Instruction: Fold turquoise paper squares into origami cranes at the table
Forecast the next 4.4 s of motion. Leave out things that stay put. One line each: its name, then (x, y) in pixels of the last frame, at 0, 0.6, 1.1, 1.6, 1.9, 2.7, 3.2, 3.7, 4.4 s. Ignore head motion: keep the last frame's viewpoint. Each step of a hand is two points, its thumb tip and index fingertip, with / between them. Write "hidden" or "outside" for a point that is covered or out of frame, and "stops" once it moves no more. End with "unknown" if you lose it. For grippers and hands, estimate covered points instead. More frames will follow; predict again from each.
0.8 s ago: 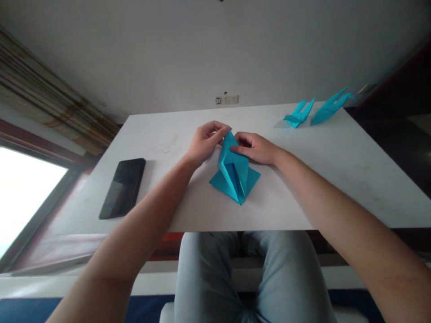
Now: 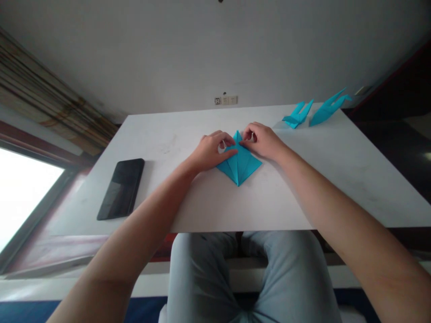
partly folded turquoise paper: (238, 161) (241, 161) (242, 162) (242, 162) (241, 162) (241, 162) (242, 162) (238, 173) (252, 190)
left hand: (235, 151)/(234, 146) (239, 168)/(241, 144) (240, 170)/(241, 145) (239, 169)/(241, 145) (240, 169)/(242, 146) (240, 170)/(242, 146) (241, 170)/(241, 146) (241, 167)/(239, 155) (255, 204)/(259, 164)
right hand: (239, 144)/(243, 139) (246, 138)/(240, 131) (243, 139)/(236, 136) (243, 139)/(235, 137) (243, 140)/(241, 132) (245, 139)/(239, 134) (242, 138)/(237, 132) (248, 136)/(242, 133) (251, 149)/(248, 153)

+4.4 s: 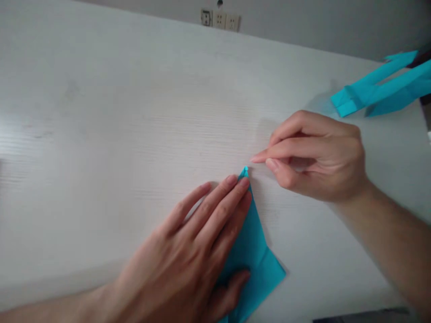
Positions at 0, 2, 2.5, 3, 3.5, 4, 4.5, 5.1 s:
partly folded turquoise paper: (248, 256) (249, 239) (249, 241) (253, 251) (235, 189) (225, 182) (232, 153) (246, 137)
right hand: (263, 158)/(253, 165) (263, 166)/(249, 172) (261, 160)/(253, 170) (261, 155)/(247, 165) (258, 141)/(258, 115) (236, 174)/(248, 160) (253, 136)/(260, 136) (283, 146)/(273, 89)

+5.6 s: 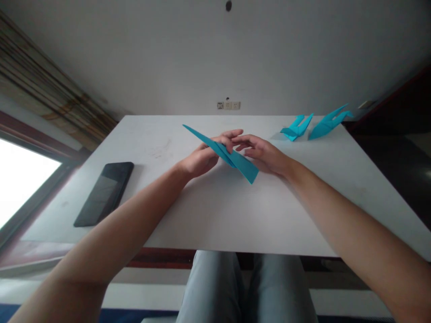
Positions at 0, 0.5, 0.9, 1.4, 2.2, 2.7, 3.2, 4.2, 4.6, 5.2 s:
partly folded turquoise paper: (226, 155) (240, 168) (243, 145) (237, 166) (238, 169) (239, 168) (237, 163) (240, 155) stops
left hand: (233, 147)/(227, 155) (232, 162)/(229, 166) (222, 121)/(230, 130) (228, 157)/(228, 143) (236, 167)/(240, 166) (241, 181)/(238, 159) (239, 184)/(237, 150) (229, 158)/(232, 144) (237, 166)/(237, 157) (241, 175)/(236, 151)
right hand: (239, 151)/(232, 143) (238, 156)/(231, 149) (247, 137)/(255, 128) (241, 160)/(243, 159) (251, 167)/(250, 166) (241, 163)/(245, 155) (241, 163)/(244, 149) (239, 161)/(235, 158) (241, 164)/(242, 156) (240, 168)/(237, 157)

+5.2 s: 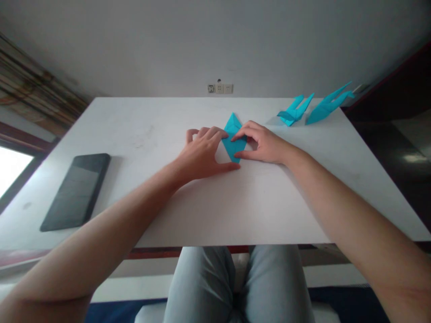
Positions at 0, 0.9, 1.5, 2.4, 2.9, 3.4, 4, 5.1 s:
partly folded turquoise paper: (234, 142) (231, 145) (233, 148) (232, 148) (232, 148) (233, 151) (233, 151) (236, 147)
left hand: (235, 165)/(229, 138) (223, 145)/(222, 135) (228, 152)/(229, 150) (222, 144)/(221, 137) (226, 146)/(227, 141) (225, 164)/(220, 152) (223, 163)/(223, 154) (221, 141)/(223, 132)
right hand: (233, 157)/(230, 144) (232, 151)/(239, 135) (232, 156)/(239, 149) (234, 160)/(240, 136) (233, 158)/(233, 145) (236, 160)/(250, 155) (239, 174)/(244, 158) (236, 147)/(232, 140)

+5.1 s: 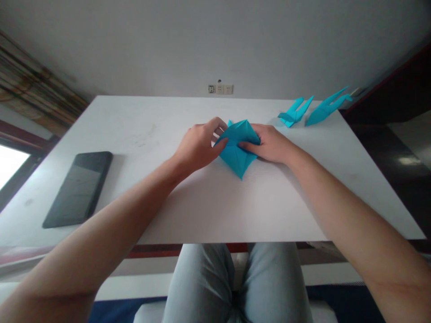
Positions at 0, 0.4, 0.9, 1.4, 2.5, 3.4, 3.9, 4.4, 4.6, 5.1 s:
left hand: (223, 141)/(225, 132) (221, 142)/(224, 132) (222, 149)/(226, 138) (219, 135)/(222, 120) (228, 160)/(241, 135) (233, 165)/(244, 132) (239, 166)/(236, 115) (224, 139)/(229, 138) (228, 139)/(232, 132) (230, 151)/(231, 137)
right hand: (237, 147)/(234, 140) (244, 147)/(239, 141) (247, 148)/(245, 144) (246, 155)/(242, 142) (247, 136)/(245, 139) (237, 137)/(248, 145) (238, 135)/(244, 135) (237, 150)/(243, 140) (241, 152)/(244, 136) (241, 152)/(242, 108)

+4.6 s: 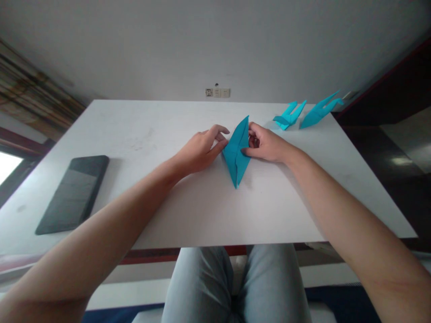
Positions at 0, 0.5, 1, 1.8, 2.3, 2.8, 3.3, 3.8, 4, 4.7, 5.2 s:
left hand: (225, 142)/(228, 135) (227, 153)/(228, 140) (233, 161)/(235, 139) (241, 182)/(237, 142) (232, 161)/(228, 138) (225, 149)/(223, 146) (235, 166)/(232, 159) (230, 163)/(226, 139) (232, 181)/(230, 141) (238, 175)/(237, 155) (233, 180)/(239, 155)
right hand: (238, 155)/(241, 139) (238, 155)/(239, 112) (239, 154)/(234, 140) (234, 144)/(230, 131) (237, 147)/(244, 139) (238, 156)/(241, 145) (238, 151)/(242, 154) (237, 161)/(238, 147) (237, 160)/(237, 146) (236, 160)/(239, 153) (235, 156)/(238, 152)

